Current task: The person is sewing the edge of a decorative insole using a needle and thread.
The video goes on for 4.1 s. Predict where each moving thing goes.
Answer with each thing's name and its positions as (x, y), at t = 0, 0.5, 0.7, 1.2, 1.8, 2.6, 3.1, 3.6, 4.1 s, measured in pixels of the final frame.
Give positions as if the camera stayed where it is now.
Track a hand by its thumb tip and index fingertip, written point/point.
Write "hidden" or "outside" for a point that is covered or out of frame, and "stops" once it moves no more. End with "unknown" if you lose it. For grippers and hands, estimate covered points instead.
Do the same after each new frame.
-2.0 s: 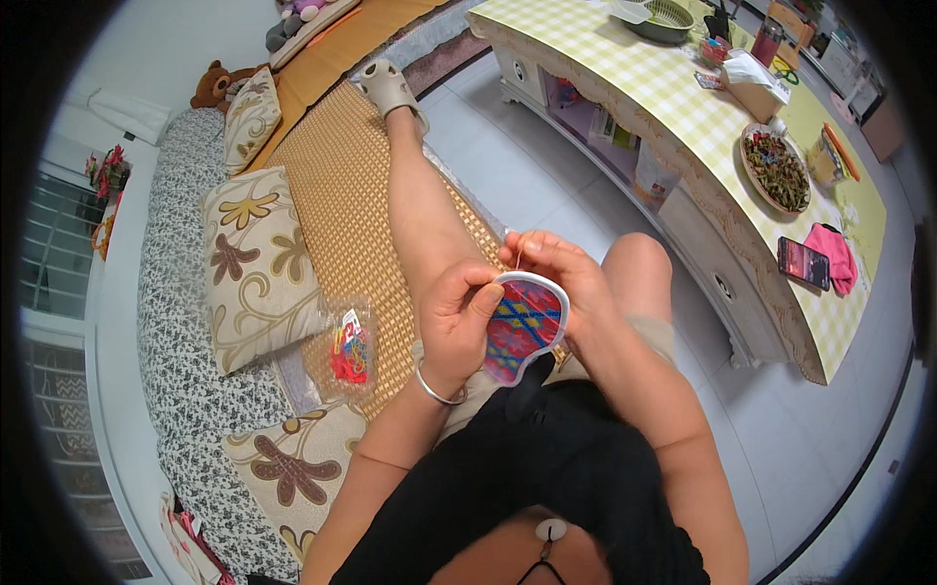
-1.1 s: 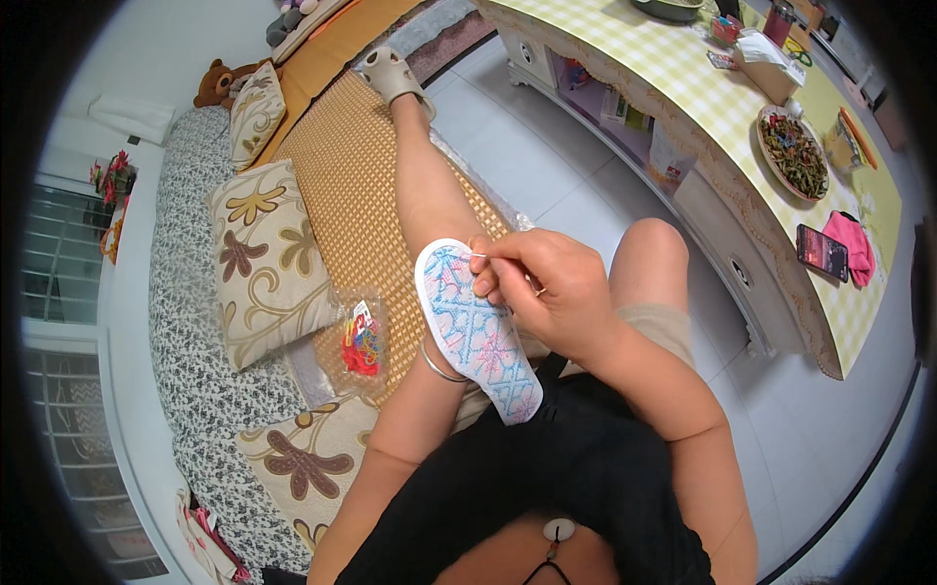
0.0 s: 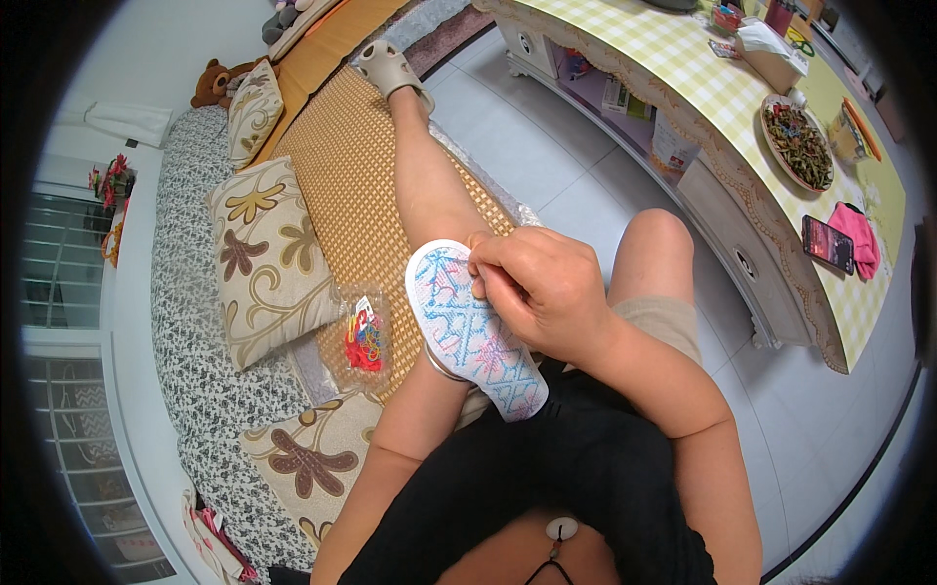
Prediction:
colorful embroidered insole: (471, 333) (509, 326) (508, 327) (512, 328) (510, 319) (499, 313) (498, 315) (495, 298) (511, 299)
sewing needle with pink thread: (467, 263) hidden hidden hidden (499, 244) (495, 248) (494, 249) (502, 248) (500, 282)
left hand: (466, 248)/(482, 263) (495, 259)/(498, 264) (501, 262)/(499, 267) (508, 262)/(502, 267) (495, 252)/(486, 259) (472, 257)/(464, 264) (472, 260)/(464, 266) (480, 262)/(470, 263) (479, 267)/(478, 258)
right hand: (486, 270)/(487, 261) (528, 249)/(518, 247) (527, 252)/(518, 249) (528, 252)/(520, 246) (519, 260)/(522, 249) (517, 261)/(515, 245) (513, 263)/(515, 249) (512, 257)/(515, 247) (523, 244)/(505, 247)

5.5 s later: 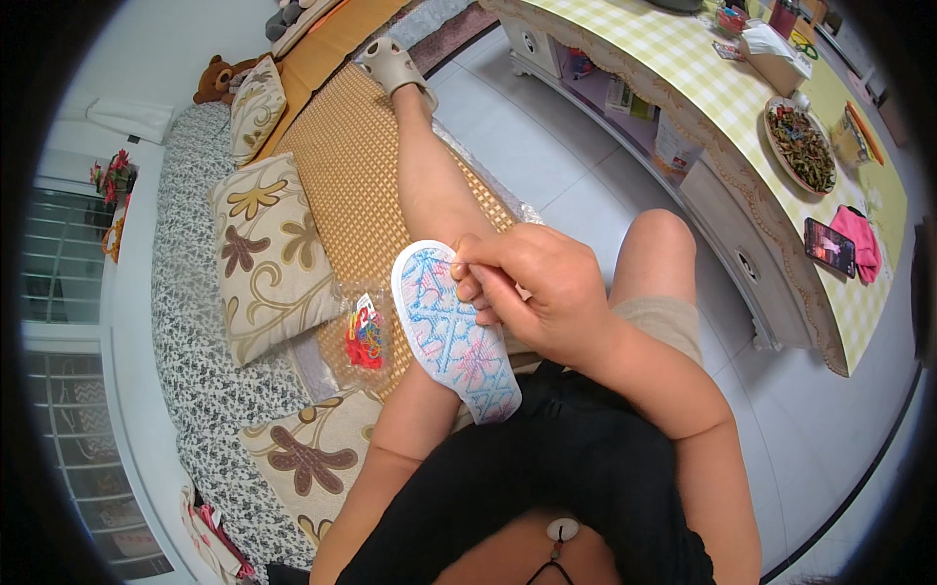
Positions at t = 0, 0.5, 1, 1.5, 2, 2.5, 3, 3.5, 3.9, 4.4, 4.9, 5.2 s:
colorful embroidered insole: (455, 333) (454, 335) (486, 320) (493, 315) (481, 309) (496, 313) (498, 314) (503, 319) (505, 306) (517, 312) (442, 322) (453, 324)
sewing needle with pink thread: (454, 262) (450, 267) (483, 260) (590, 222) (712, 183) (494, 246) (491, 248) (495, 250) (499, 251) (521, 251) (637, 163) (458, 253)
left hand: (442, 250)/(461, 269) (448, 255)/(466, 274) (455, 257)/(469, 258) (468, 251)/(463, 250) (455, 254)/(448, 257) (467, 257)/(458, 261) (470, 258)/(462, 262) (482, 269)/(470, 272) (475, 264)/(470, 262) (494, 274)/(496, 269) (424, 241)/(438, 260) (446, 245)/(461, 260)
right hand: (489, 264)/(478, 256) (478, 270)/(470, 263) (496, 261)/(488, 250) (533, 225)/(528, 204) (741, 169)/(733, 149) (516, 259)/(514, 246) (511, 262)/(510, 246) (508, 265)/(511, 257) (516, 256)/(529, 241) (535, 231)/(522, 234) (649, 174)/(637, 164) (493, 258)/(484, 248)

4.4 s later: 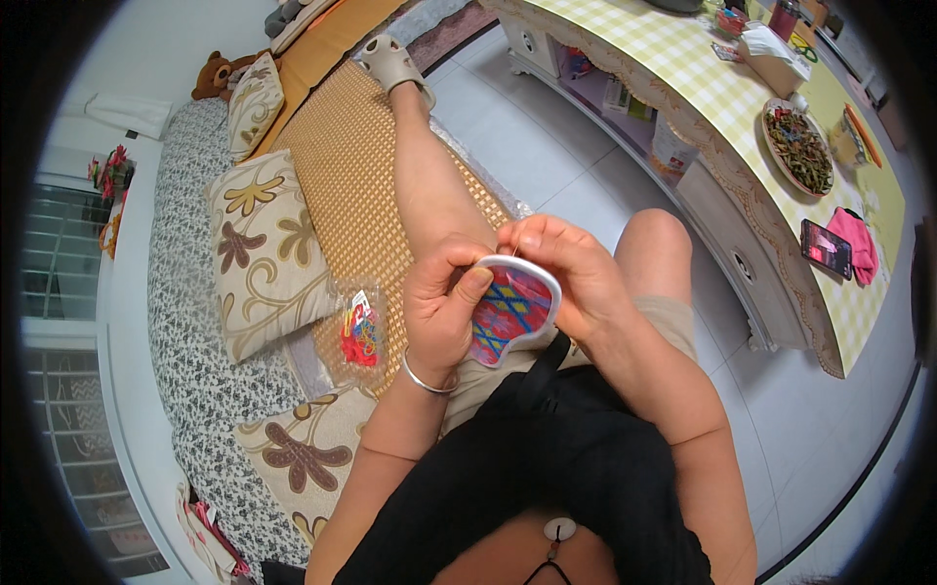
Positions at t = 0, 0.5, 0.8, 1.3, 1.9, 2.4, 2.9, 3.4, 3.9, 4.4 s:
colorful embroidered insole: (511, 309) (436, 319) (447, 321) (450, 323) (493, 317) (493, 309) (491, 307) (490, 309) (489, 303) (504, 299)
sewing needle with pink thread: (515, 249) (632, 161) (452, 250) (452, 254) hidden hidden (516, 227) (489, 238) (499, 241) (489, 283)
left hand: (488, 271)/(490, 266) (419, 237)/(432, 256) (441, 242)/(455, 257) (451, 250)/(468, 259) (471, 254)/(471, 249) (468, 249)/(460, 249) (462, 251)/(453, 252) (464, 256)/(457, 258) (471, 262)/(464, 262) (472, 268)/(468, 254)
right hand: (529, 229)/(517, 231) (644, 173)/(631, 163) (487, 254)/(478, 245) (476, 261)/(471, 250) (507, 242)/(495, 235) (530, 237)/(525, 222) (539, 231)/(539, 218) (511, 257)/(511, 242) (507, 256)/(517, 250) (514, 246)/(502, 246)

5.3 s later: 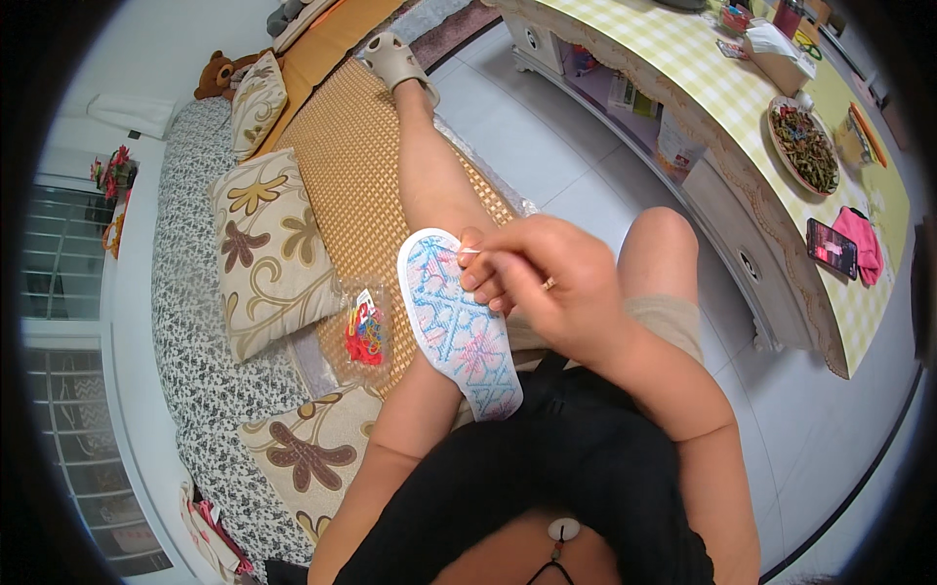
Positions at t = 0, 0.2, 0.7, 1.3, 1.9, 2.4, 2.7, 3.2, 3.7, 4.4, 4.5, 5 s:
colorful embroidered insole: (458, 323) (460, 326) (460, 327) (495, 323) (501, 323) (474, 326) (469, 327) (472, 324) (490, 325) (480, 330) (487, 321) (472, 307)
sewing needle with pink thread: (467, 253) (457, 258) (454, 261) hidden hidden (485, 266) (483, 269) (485, 273) hidden hidden hidden (649, 162)
left hand: (441, 246)/(459, 258) (455, 250)/(472, 261) (465, 250)/(481, 256) (480, 256)/(477, 257) (487, 260)/(482, 262) (500, 251)/(507, 263) (497, 251)/(498, 266) (468, 253)/(483, 264) (472, 264)/(468, 260) (483, 263)/(477, 254) (479, 259)/(474, 251) (443, 251)/(434, 232)
right hand: (514, 247)/(508, 239) (479, 268)/(473, 256) (477, 268)/(471, 258) (522, 244)/(509, 245) (523, 249)/(514, 243) (499, 266)/(512, 270) (499, 270)/(513, 274) (499, 274)/(514, 275) (505, 259)/(504, 254) (501, 282)/(494, 269) (517, 261)/(504, 258) (670, 170)/(655, 160)

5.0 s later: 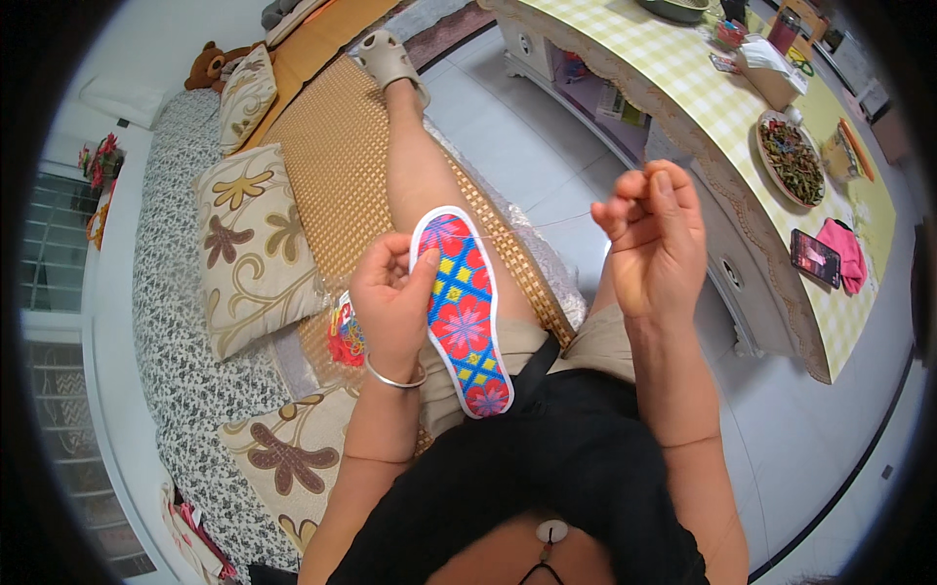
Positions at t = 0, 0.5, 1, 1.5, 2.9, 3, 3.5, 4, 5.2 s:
colorful embroidered insole: (461, 309) (491, 304) (458, 322) (458, 327) (456, 322) (454, 319) (467, 320) (464, 326) (496, 326)
sewing needle with pink thread: (644, 170) (587, 198) (482, 226) (469, 237) (490, 237) (489, 239) (479, 257) (470, 261) (497, 301)
left hand: (434, 251)/(425, 232) (451, 254)/(467, 248) (430, 275)/(435, 268) (459, 259)/(457, 260) (433, 267)/(431, 261) (432, 264)/(435, 256) (447, 270)/(453, 258) (449, 280)/(450, 267) (482, 300)/(486, 287)
right hand: (664, 178)/(650, 167) (592, 201)/(582, 195) (492, 223)/(489, 224) (481, 234)/(478, 231) (503, 231)/(499, 230) (542, 203)/(538, 201) (497, 262)/(497, 250) (488, 272)/(490, 261) (518, 265)/(503, 264)

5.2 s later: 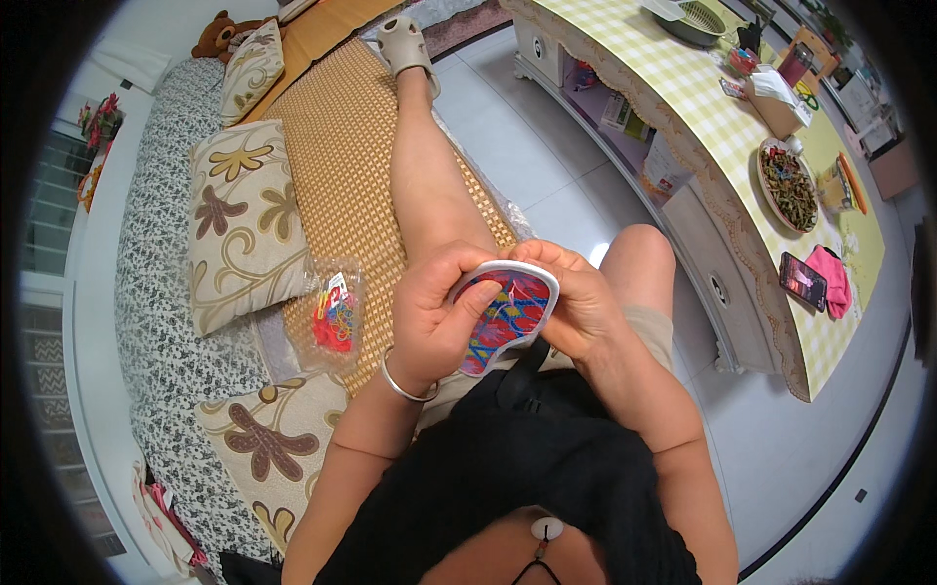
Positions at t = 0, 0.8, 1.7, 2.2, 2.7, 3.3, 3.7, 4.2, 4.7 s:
colorful embroidered insole: (507, 314) (504, 316) (447, 329) (447, 328) (489, 316) (482, 320) (475, 318) stops
sewing needle with pink thread: (508, 291) (546, 242) (433, 268) (436, 269) (457, 262) (480, 255) stops
left hand: (495, 287)/(500, 275) (496, 280)/(501, 266) (431, 249)/(448, 268) (442, 247)/(457, 265) (475, 254)/(478, 249) (478, 261)/(474, 259) (463, 262)/(455, 262) (464, 261)/(457, 259) (471, 262)/(463, 260)
right hand: (532, 256)/(517, 255) (571, 223)/(562, 222) (466, 272)/(455, 262) (463, 270)/(457, 263) (507, 248)/(495, 243) (509, 258)/(506, 242) (644, 203)/(636, 186) (500, 272)/(500, 259) (504, 269)/(508, 258)

